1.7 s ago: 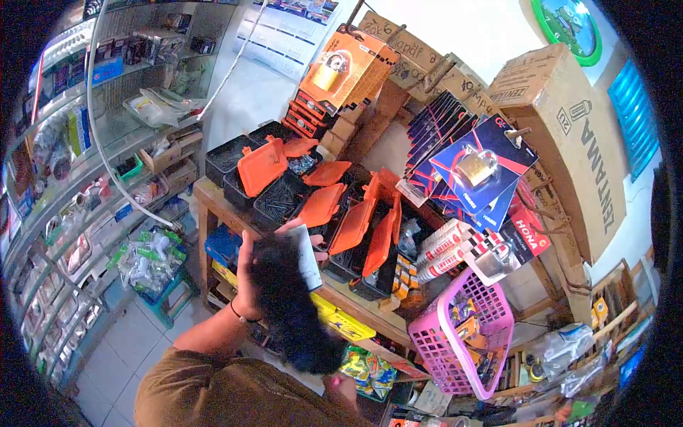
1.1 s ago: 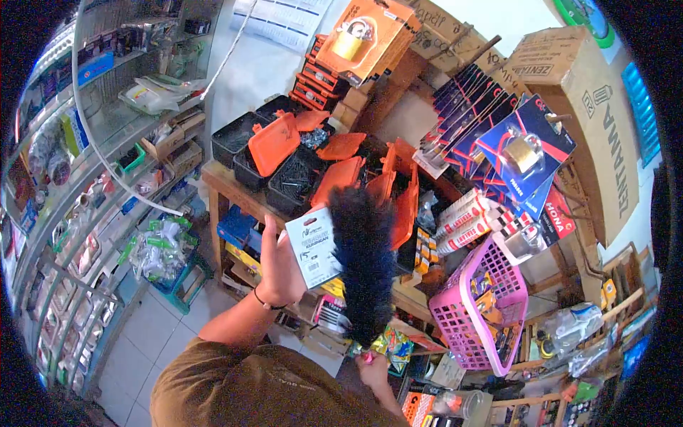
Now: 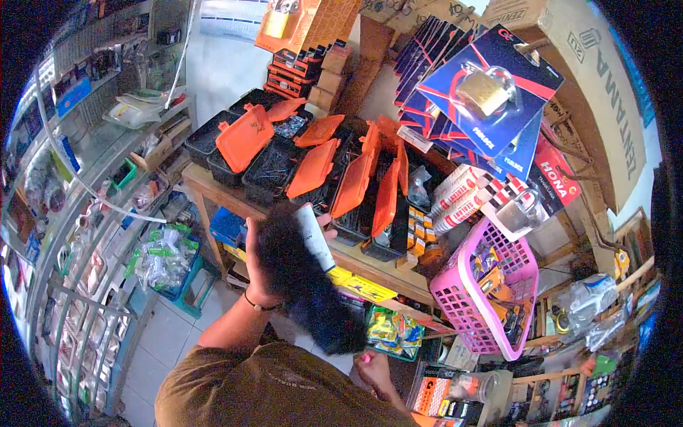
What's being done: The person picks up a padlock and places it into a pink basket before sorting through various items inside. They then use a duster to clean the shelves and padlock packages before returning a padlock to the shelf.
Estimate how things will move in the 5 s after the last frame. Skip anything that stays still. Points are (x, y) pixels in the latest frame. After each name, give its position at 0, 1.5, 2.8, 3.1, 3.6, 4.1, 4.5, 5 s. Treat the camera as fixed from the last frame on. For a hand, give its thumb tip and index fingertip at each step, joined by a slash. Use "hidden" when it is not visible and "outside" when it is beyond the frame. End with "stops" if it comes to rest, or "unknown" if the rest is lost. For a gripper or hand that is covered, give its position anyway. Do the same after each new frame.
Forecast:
black feather duster with pink handle: (309, 290) (432, 220) (431, 213) stops
orange carded padlock pack: (314, 237) (247, 271) (248, 256) (254, 181) outside outside (281, 10) (281, 10)
left hand: (246, 216)/(314, 207) (216, 251)/(246, 224) (263, 269)/(235, 223) (293, 202)/(222, 131) outside (328, 4)/outside outside (510, 304)/(520, 300)
right hand: (352, 359)/(358, 358) (426, 287)/(415, 283) (326, 319)/(325, 309) (297, 284)/(304, 212) (256, 1)/outside (290, 54)/(343, 10) (364, 301)/(366, 238) (512, 320)/(515, 312)

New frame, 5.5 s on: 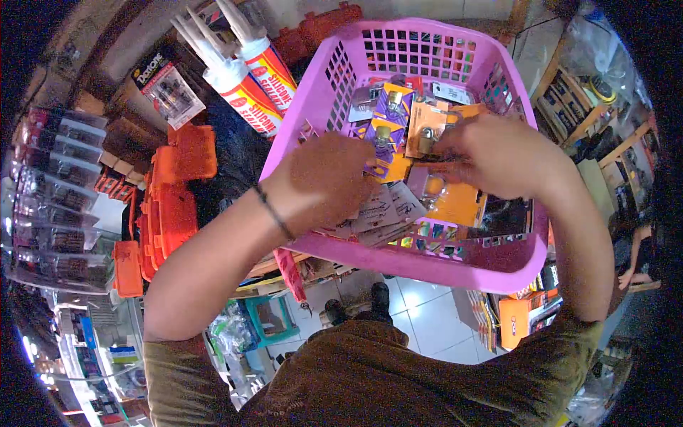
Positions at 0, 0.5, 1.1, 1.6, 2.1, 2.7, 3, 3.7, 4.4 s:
black feather duster with pink handle: (241, 155) (241, 155) (241, 155) (241, 155) (254, 189) (228, 315) (233, 301) (223, 312) (233, 333)
orange carded padlock pack: (429, 130) (435, 126) (222, 218) (206, 352) (206, 353) (163, 326) (158, 354) (156, 359) (146, 355)
left hand: (371, 175)/(369, 161) (422, 123)/(400, 119) (209, 223)/(220, 178) (187, 341)/(194, 324) (187, 339)/(197, 333) (163, 332)/(161, 313) (150, 347)/(145, 333) (148, 358)/(144, 335) (144, 364)/(136, 340)
right hand: (460, 173)/(456, 159) (455, 150)/(453, 141) (439, 109)/(441, 100) (322, 299)/(333, 279) (285, 312)/(293, 312) (290, 350)/(300, 349) (295, 348)/(300, 341) (272, 343)/(281, 341) (274, 345)/(284, 343)

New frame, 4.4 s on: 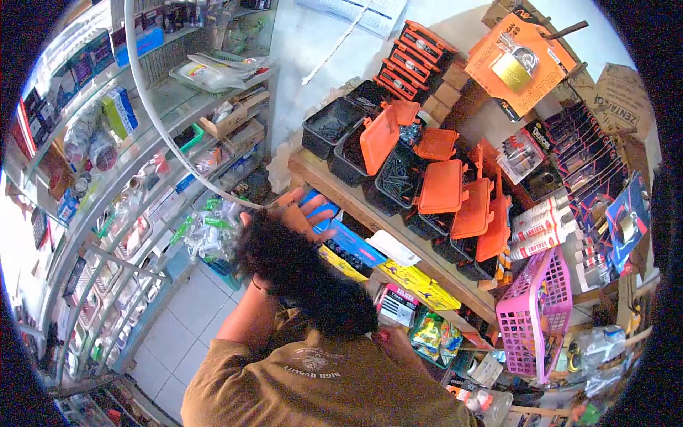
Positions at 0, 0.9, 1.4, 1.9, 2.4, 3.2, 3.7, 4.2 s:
black feather duster with pink handle: (307, 278) (308, 269) (304, 294) (316, 313) (356, 287) (325, 307) (337, 288) (356, 268)
orange carded padlock pack: (296, 219) (283, 216) (279, 253) (315, 283) (329, 290) (317, 275) (307, 277) (328, 265)
left hand: (241, 208)/(302, 185) (229, 219)/(287, 196) (223, 246)/(287, 216) (273, 274)/(319, 245) (311, 270)/(332, 246) (277, 279)/(325, 245) (279, 269)/(328, 235) (286, 246)/(332, 218)
right hand: (372, 334)/(382, 339) (365, 336)/(375, 335) (375, 338)/(383, 336) (391, 355)/(397, 353) (399, 361)/(405, 354) (392, 361)/(398, 355) (392, 353)/(399, 350) (394, 345)/(398, 340)

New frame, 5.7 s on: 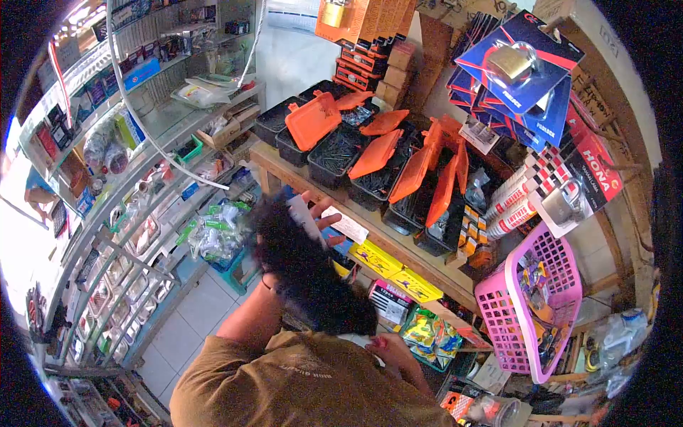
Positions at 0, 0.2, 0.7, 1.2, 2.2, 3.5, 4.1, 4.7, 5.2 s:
black feather duster with pink handle: (312, 273) (309, 275) (328, 264) (329, 252) (346, 130) (344, 96) stops
orange carded padlock pack: (303, 219) (305, 218) (296, 258) (283, 228) (255, 188) outside (339, 3) hidden hidden
left hand: (264, 209)/(310, 191) (266, 213)/(311, 197) (264, 214)/(313, 197) (256, 197)/(304, 185) (252, 188)/(253, 169) outside outside (483, 327)/(495, 329) (526, 299)/(529, 296)
right hand: (367, 346)/(376, 346) (367, 347)/(375, 347) (368, 349)/(378, 349) (364, 343)/(371, 342) (341, 169)/(323, 179) (313, 28)/outside (340, 121)/(371, 69) (510, 356)/(518, 346) (557, 327)/(556, 321)

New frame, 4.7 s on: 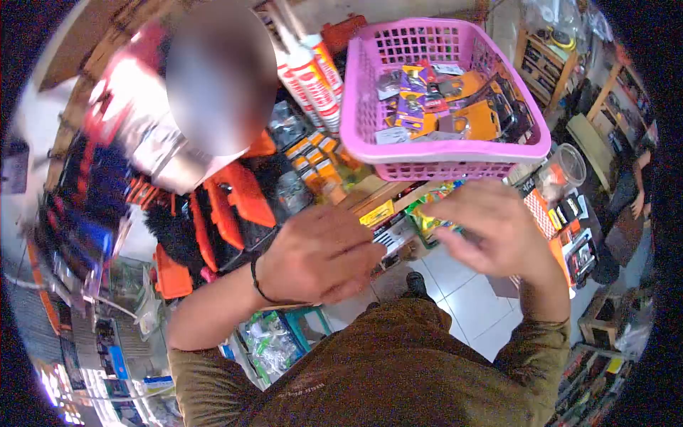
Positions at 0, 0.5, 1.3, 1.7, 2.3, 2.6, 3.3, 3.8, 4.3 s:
orange carded padlock pack: hidden (456, 111) (455, 126) (454, 133) (451, 129) (446, 136) (457, 118) (454, 117) (453, 128)
bunch of orange and white padlock packs: (411, 137) (411, 137) (432, 138) (410, 147) (410, 151) (418, 140) (417, 143) (416, 130) (421, 122)
left hand: (363, 265)/(375, 253) (422, 119)/(423, 111) (430, 148)/(426, 139) (412, 117)/(407, 114) (418, 112)/(408, 109) (421, 144)/(412, 129) (404, 163)/(428, 151) (420, 146)/(427, 125) (397, 112)/(400, 96)
right hand: (446, 233)/(438, 214) (479, 97)/(472, 92) (461, 128)/(457, 129) (451, 109)/(450, 110) (441, 96)/(454, 95) (459, 123)/(457, 119) (472, 113)/(465, 114) (465, 109)/(450, 97) (463, 115)/(448, 104)

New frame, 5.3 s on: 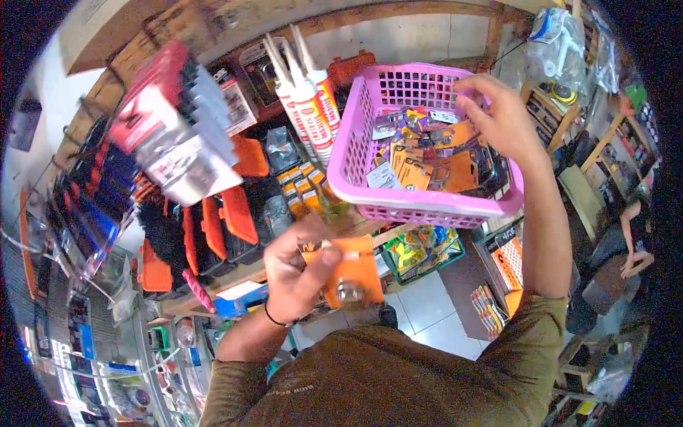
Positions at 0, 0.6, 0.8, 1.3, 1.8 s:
black feather duster with pink handle: (166, 237) (166, 237) (166, 237) (206, 247) (247, 323)
orange carded padlock pack: (347, 272) (270, 360) (247, 368) (221, 360) (206, 312)
left hand: (329, 252)/(329, 246) (255, 342)/(280, 344) (228, 346)/(255, 354) (199, 348)/(221, 338) (200, 315)/(206, 304)
right hand: (460, 105)/(458, 96) (282, 301)/(281, 307) (238, 299)/(242, 308) (265, 353)/(264, 348) (324, 362)/(319, 354)

